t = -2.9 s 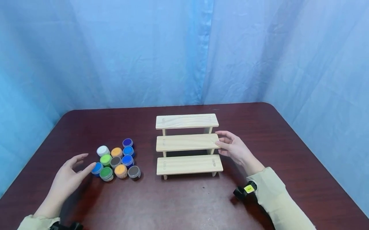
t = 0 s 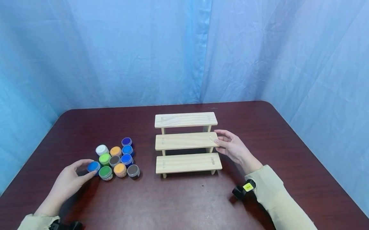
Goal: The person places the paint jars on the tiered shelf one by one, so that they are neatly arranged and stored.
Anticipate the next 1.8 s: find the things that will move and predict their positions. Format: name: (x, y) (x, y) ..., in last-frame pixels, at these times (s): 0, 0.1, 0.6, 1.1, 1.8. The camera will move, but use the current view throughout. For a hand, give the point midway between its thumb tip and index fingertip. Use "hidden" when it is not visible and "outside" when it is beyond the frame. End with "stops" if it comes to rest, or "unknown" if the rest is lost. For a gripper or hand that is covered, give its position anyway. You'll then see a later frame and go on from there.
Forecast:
blue paint jar: (94, 168) (93, 168) (89, 162) (93, 153) (111, 140)
left hand: (100, 166) (99, 165) (94, 159) (98, 150) (115, 137)

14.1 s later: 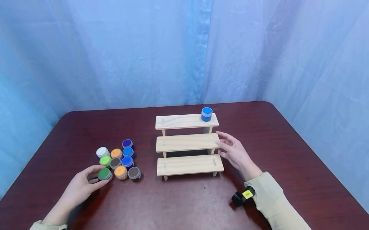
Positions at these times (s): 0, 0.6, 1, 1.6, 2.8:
dark green paint jar: (105, 175) (104, 176) (100, 173) (96, 166) hidden
left hand: (113, 173) (112, 174) (107, 170) (104, 163) unknown

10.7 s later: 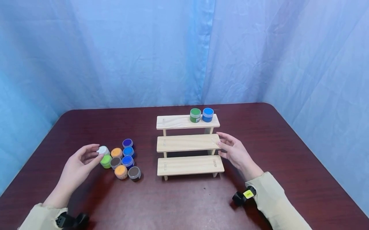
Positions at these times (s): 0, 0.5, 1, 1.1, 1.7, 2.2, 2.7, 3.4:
left hand: (106, 149) (106, 156) (108, 158) (109, 158) (113, 159) (112, 161) (111, 162) (107, 160)

